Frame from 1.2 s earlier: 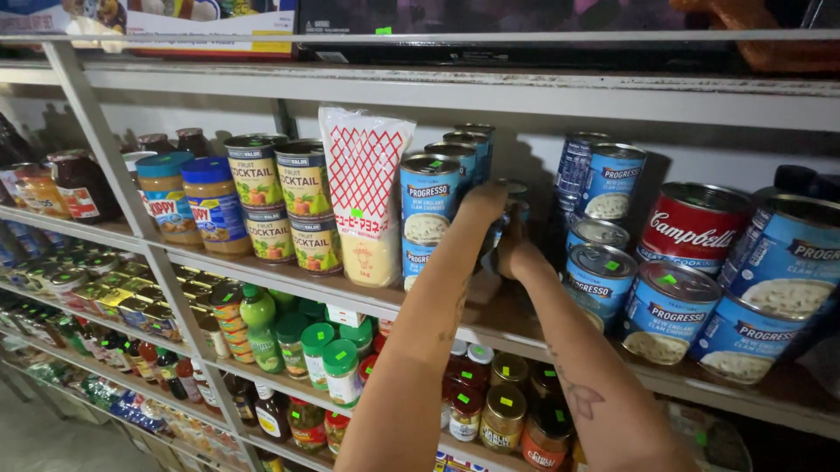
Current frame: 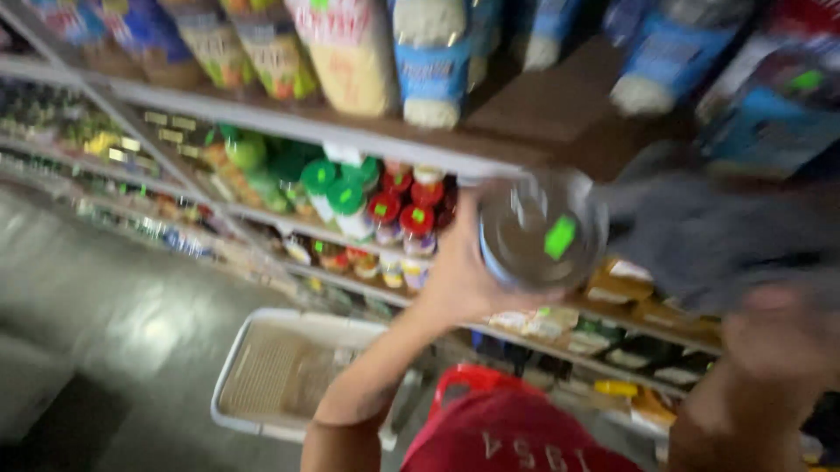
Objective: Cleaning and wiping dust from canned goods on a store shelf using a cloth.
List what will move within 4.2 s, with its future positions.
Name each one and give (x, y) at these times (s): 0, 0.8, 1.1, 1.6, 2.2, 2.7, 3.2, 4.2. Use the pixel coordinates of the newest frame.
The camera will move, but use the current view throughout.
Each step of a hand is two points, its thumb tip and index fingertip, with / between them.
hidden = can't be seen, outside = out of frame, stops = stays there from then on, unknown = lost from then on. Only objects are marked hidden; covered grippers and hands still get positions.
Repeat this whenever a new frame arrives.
blue-labeled soup can with green sticker: (538, 236) (513, 283) (508, 271) (504, 263) (491, 261) (511, 282) (493, 264) (502, 282)
dark gray cloth: (722, 236) (526, 266) (558, 265) (529, 254) (519, 273) (561, 291) (569, 288) (540, 301)
left hand: (547, 295)/(502, 182) (529, 316)/(503, 258) (521, 306)/(497, 246) (538, 295)/(495, 238) (500, 268)/(476, 243) (521, 336)/(493, 252) (515, 280)/(476, 234) (505, 308)/(483, 250)
right hand: (749, 229)/(806, 176) (524, 274)/(527, 267) (552, 277)/(553, 262) (548, 282)/(562, 237) (517, 276)/(517, 243) (561, 278)/(554, 286) (574, 283)/(575, 283) (533, 253)/(523, 253)

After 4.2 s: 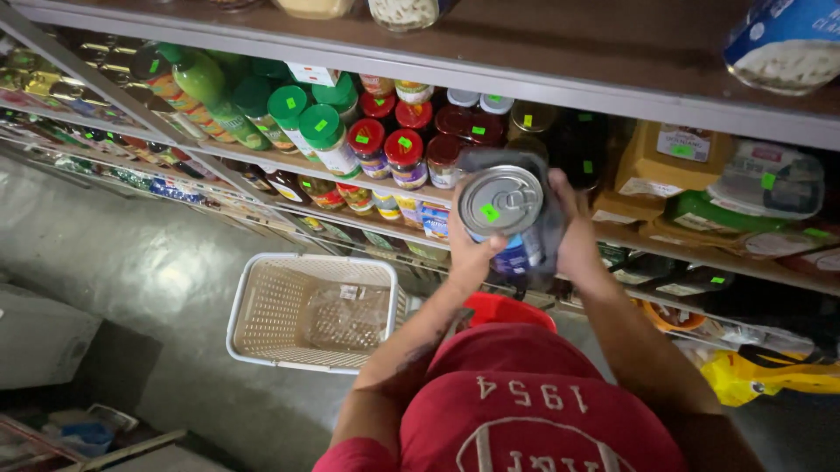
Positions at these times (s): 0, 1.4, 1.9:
blue-labeled soup can with green sticker: (503, 214) (511, 182) (547, 224)
left hand: (507, 243)/(480, 178) (534, 228)/(472, 150) (535, 297)/(523, 148)
right hand: (537, 177)/(526, 177) (527, 229)/(551, 176) (529, 278)/(591, 145)

